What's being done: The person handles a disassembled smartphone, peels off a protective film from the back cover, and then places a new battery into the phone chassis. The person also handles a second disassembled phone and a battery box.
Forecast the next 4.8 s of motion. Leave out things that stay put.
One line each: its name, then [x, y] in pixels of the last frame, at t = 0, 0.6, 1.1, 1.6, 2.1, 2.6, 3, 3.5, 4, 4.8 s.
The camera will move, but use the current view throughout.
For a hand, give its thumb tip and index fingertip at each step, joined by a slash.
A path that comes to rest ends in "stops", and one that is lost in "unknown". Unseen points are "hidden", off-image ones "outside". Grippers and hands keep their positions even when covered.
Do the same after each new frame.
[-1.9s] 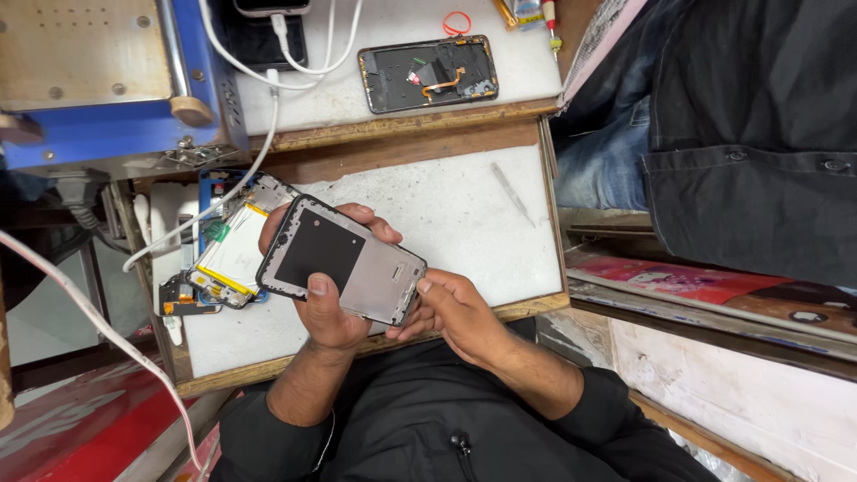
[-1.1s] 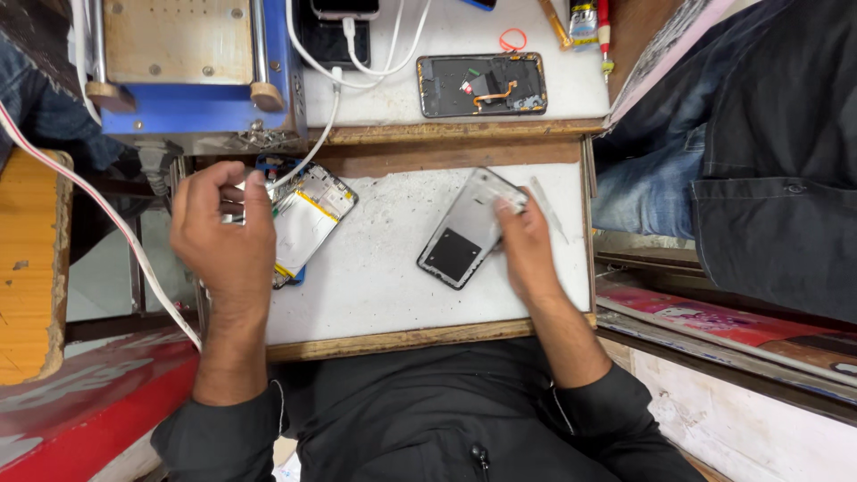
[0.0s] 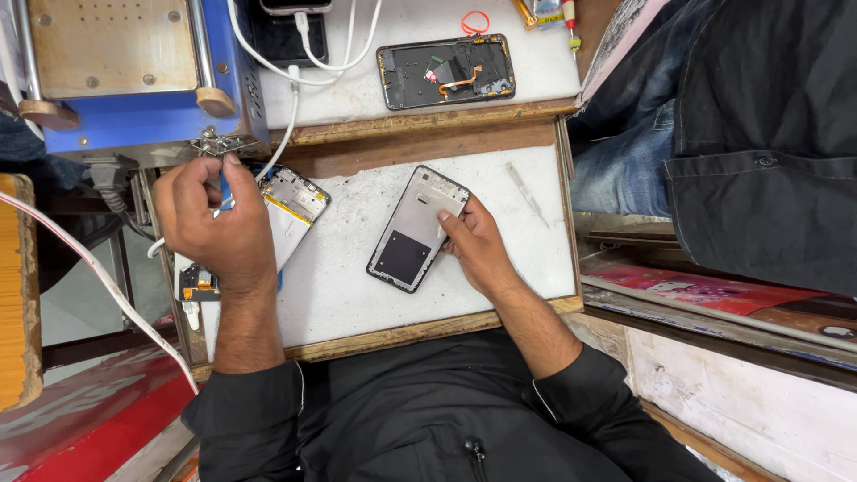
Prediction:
silver phone frame with black patch: [416, 229] [419, 228] [421, 228] [402, 228] [406, 230] [406, 230] [422, 221] [427, 220] [412, 229] [397, 237]
small metal scraper blade: hidden hidden [232, 195] [397, 228] [394, 184] hidden hidden hidden hidden hidden
left hand: [225, 148]/[215, 152] [218, 162]/[210, 168] [217, 188]/[207, 184] [397, 237]/[393, 222] [393, 184]/[390, 174] [399, 185]/[393, 176] [412, 193]/[405, 183] [418, 199]/[417, 195] [406, 191]/[400, 190] [396, 181]/[390, 181]
right hand: [444, 213]/[436, 198] [445, 213]/[436, 199] [446, 213]/[436, 199] [420, 229]/[419, 205] [417, 232]/[419, 207] [418, 235]/[419, 208] [415, 240]/[419, 206] [412, 244]/[419, 209] [411, 246]/[417, 210] [410, 245]/[412, 212]

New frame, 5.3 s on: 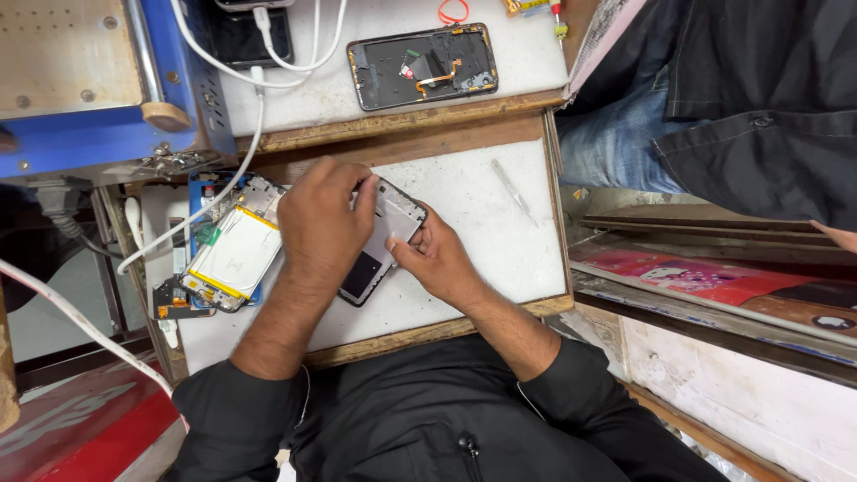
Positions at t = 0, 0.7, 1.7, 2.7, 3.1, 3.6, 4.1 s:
silver phone frame with black patch: [379, 236] [412, 217] [396, 230] [389, 235] [377, 243] [372, 244] [408, 254]
left hand: [367, 182]/[359, 178] [399, 195]/[391, 199] [385, 186]/[374, 194] [328, 281]/[330, 262] [434, 247]/[433, 231] [440, 247]/[437, 236] [402, 233]/[397, 235]
right hand: [393, 245]/[397, 208] [402, 240]/[401, 208] [400, 248]/[402, 214] [435, 247]/[428, 214] [430, 259]/[420, 217] [426, 257]/[416, 220] [428, 261]/[419, 228]

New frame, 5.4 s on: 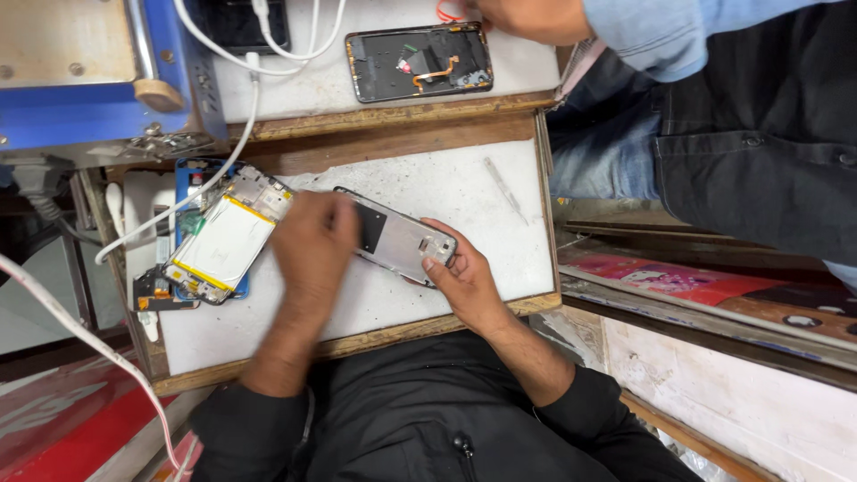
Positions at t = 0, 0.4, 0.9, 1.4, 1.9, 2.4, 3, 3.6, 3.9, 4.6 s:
silver phone frame with black patch: [388, 237] [386, 230] [390, 234] [400, 234] [392, 223] [409, 236] [361, 234] [353, 238] [382, 260] [396, 199]
left hand: [349, 199]/[345, 200] [453, 254]/[443, 258] [354, 193]/[348, 198] [368, 191]/[363, 195] [462, 251]/[450, 256] [391, 206]/[388, 213] [375, 271]/[373, 270] [369, 251]/[359, 244] [386, 266]/[379, 258] [400, 213]/[402, 199]
right hand: [427, 262]/[426, 225] [435, 254]/[428, 222] [427, 261]/[424, 223] [434, 259]/[433, 221] [440, 251]/[434, 220] [425, 259]/[428, 225] [418, 270]/[414, 229] [397, 289]/[377, 260] [427, 256]/[412, 217] [407, 223]/[404, 184]

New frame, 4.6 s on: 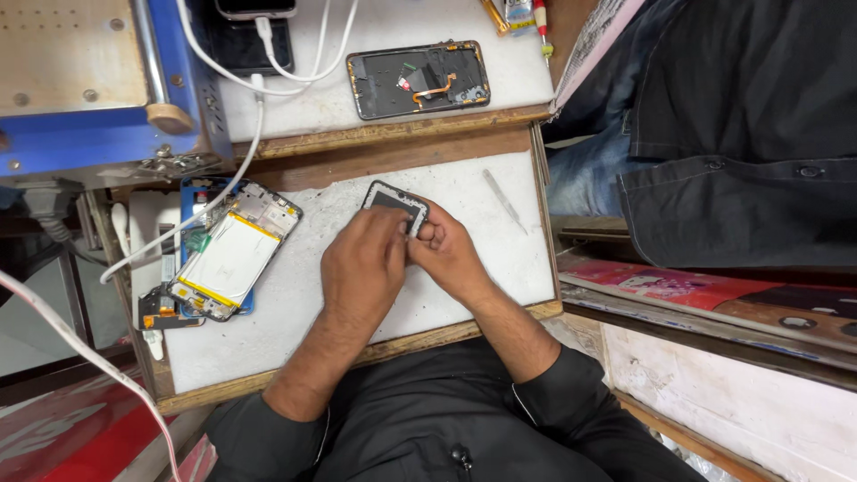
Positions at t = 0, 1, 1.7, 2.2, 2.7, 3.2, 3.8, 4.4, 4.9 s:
silver phone frame with black patch: [394, 214] [390, 211] [382, 240] [389, 256] [403, 255] [409, 245] [405, 241] [368, 238] [349, 239]
left hand: [399, 229]/[401, 216] [418, 225]/[413, 212] [389, 271]/[396, 258] [372, 255]/[370, 246] [391, 222]/[386, 215] [395, 217]/[389, 214] [384, 206]/[378, 207] [330, 224]/[325, 232] [408, 224]/[401, 235]
right hand: [405, 237]/[401, 200] [405, 242]/[399, 207] [410, 247]/[390, 204] [411, 230]/[398, 202] [411, 232]/[398, 207] [410, 232]/[399, 205] [409, 235]/[399, 203] [403, 246]/[421, 220] [405, 244]/[422, 226]

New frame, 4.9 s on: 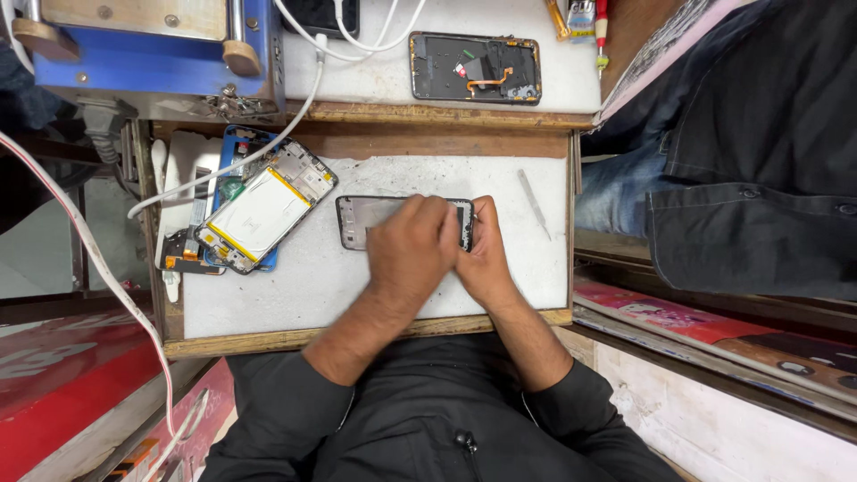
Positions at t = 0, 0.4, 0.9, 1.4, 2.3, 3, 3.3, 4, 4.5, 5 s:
silver phone frame with black patch: [382, 217] [407, 218] [434, 227] [436, 240] [451, 241] [480, 228] [473, 184] [480, 231] [476, 232] [469, 237]
stained beige cloth: hidden hidden hidden hidden [458, 275] [477, 280] [512, 202] [483, 164] [464, 179] [464, 161]
left hand: [447, 211]/[438, 221] [342, 196]/[334, 202] [186, 112]/[149, 105] outside [429, 285]/[434, 265] [469, 302]/[492, 286] [496, 242]/[509, 220] [474, 187]/[485, 171] [459, 205]/[466, 196] [461, 195]/[476, 175]
right hand: [436, 232]/[457, 216] [440, 234]/[459, 210] [466, 208]/[466, 190] [485, 192]/[454, 176] [501, 179]/[438, 162] [544, 179]/[497, 150] [535, 188]/[488, 172] [543, 181]/[493, 161] [539, 185]/[489, 168] [542, 191]/[490, 170]

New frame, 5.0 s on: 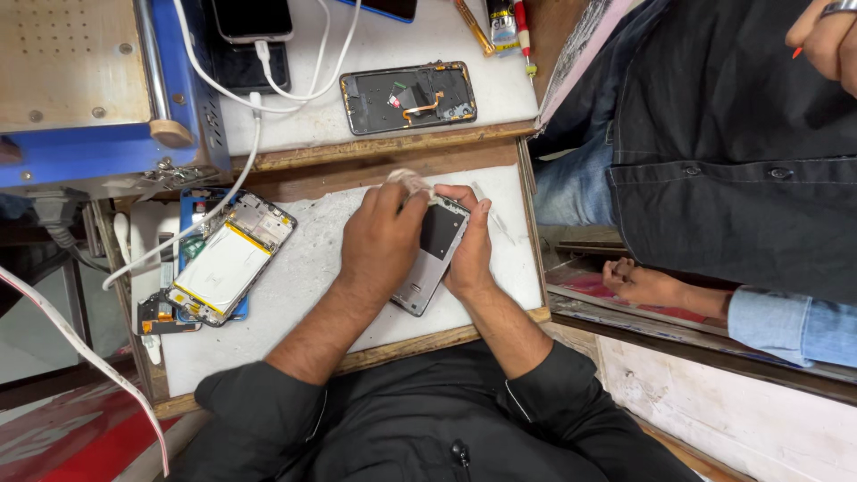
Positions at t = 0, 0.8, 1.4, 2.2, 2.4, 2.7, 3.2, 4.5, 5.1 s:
silver phone frame with black patch: [431, 253] [426, 254] [428, 247] [439, 230] [443, 232] [447, 239] [435, 237] [473, 414] [395, 264]
stained beige cloth: [408, 183] [386, 292] [419, 301] [436, 273] [405, 277] [287, 216] hidden hidden hidden
left hand: [413, 215]/[421, 194] [380, 322]/[386, 297] [418, 318]/[418, 315] [434, 297]/[442, 277] [392, 301]/[404, 276] [270, 233]/[273, 208] outside [394, 399]/[346, 370] [381, 315]/[373, 270]
right hand: [491, 198]/[440, 187] [485, 199]/[452, 196] [486, 194]/[454, 189] [504, 186]/[468, 180] [499, 180]/[476, 175] [516, 177]/[475, 176] [480, 165]/[442, 172] outside/[563, 394] [473, 221]/[471, 181]

